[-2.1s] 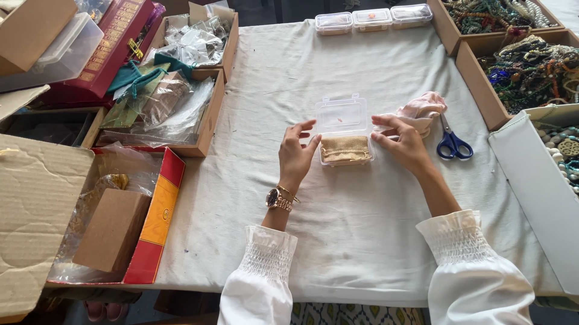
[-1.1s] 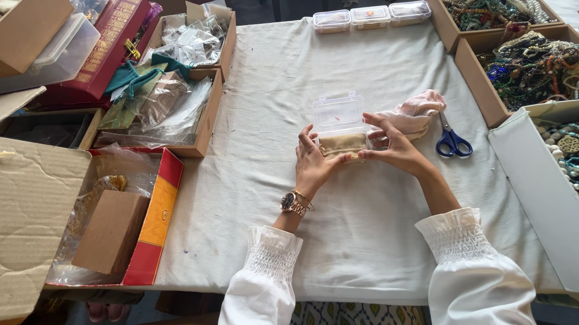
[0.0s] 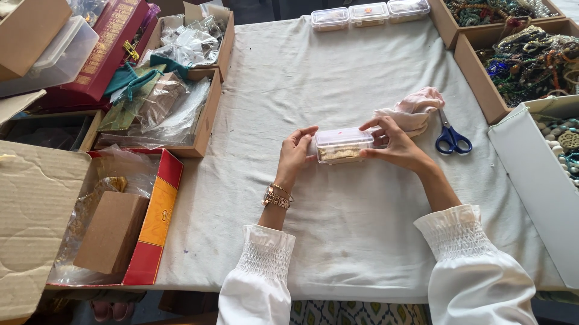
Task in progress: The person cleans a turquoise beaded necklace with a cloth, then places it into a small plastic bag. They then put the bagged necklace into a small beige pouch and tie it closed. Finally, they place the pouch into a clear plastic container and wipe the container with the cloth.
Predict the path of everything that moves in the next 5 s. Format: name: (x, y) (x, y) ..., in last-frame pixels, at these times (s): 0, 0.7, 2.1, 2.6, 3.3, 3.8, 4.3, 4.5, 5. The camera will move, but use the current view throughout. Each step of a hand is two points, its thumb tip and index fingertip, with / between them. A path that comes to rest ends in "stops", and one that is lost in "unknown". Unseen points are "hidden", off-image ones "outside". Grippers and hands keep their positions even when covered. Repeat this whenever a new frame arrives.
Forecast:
pale pink cloth: (415, 110) (415, 110) (414, 116) (349, 135) (324, 150) (337, 139) (349, 135) (330, 147) (333, 151)
left hand: (311, 133)/(318, 128) (325, 146)/(322, 130) (315, 141)/(311, 129) (319, 143)/(315, 134) (318, 138)/(314, 140) (348, 167)/(321, 133) (350, 173)/(323, 127) (348, 171)/(321, 129) (346, 172)/(325, 136)
right hand: (360, 155)/(361, 131) (357, 156)/(353, 137) (403, 125)/(404, 114) (358, 150)/(354, 141) (331, 166)/(325, 139) (347, 145)/(338, 130) (361, 142)/(351, 130) (340, 157)/(328, 145) (344, 160)/(334, 149)

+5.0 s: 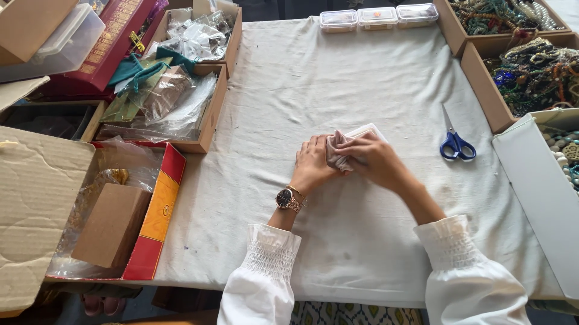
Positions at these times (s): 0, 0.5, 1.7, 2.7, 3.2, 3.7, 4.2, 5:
pale pink cloth: (340, 152) (350, 160) (363, 148) (344, 148) (343, 146) (363, 134) (364, 130) (341, 151)
right hand: (349, 161)/(339, 150) (355, 165)/(345, 154) (364, 153)/(357, 142) (351, 158)/(343, 149) (347, 157)/(338, 145) (370, 143)/(357, 129) (369, 138)/(361, 128) (350, 161)/(347, 157)

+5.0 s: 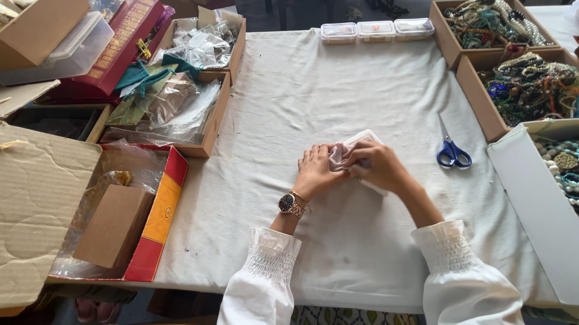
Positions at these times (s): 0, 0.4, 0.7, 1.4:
pale pink cloth: (343, 158) (343, 151) (359, 141) (350, 150)
right hand: (352, 167)/(349, 163) (352, 163)/(345, 156) (367, 149)/(355, 140) (361, 156)/(353, 143)

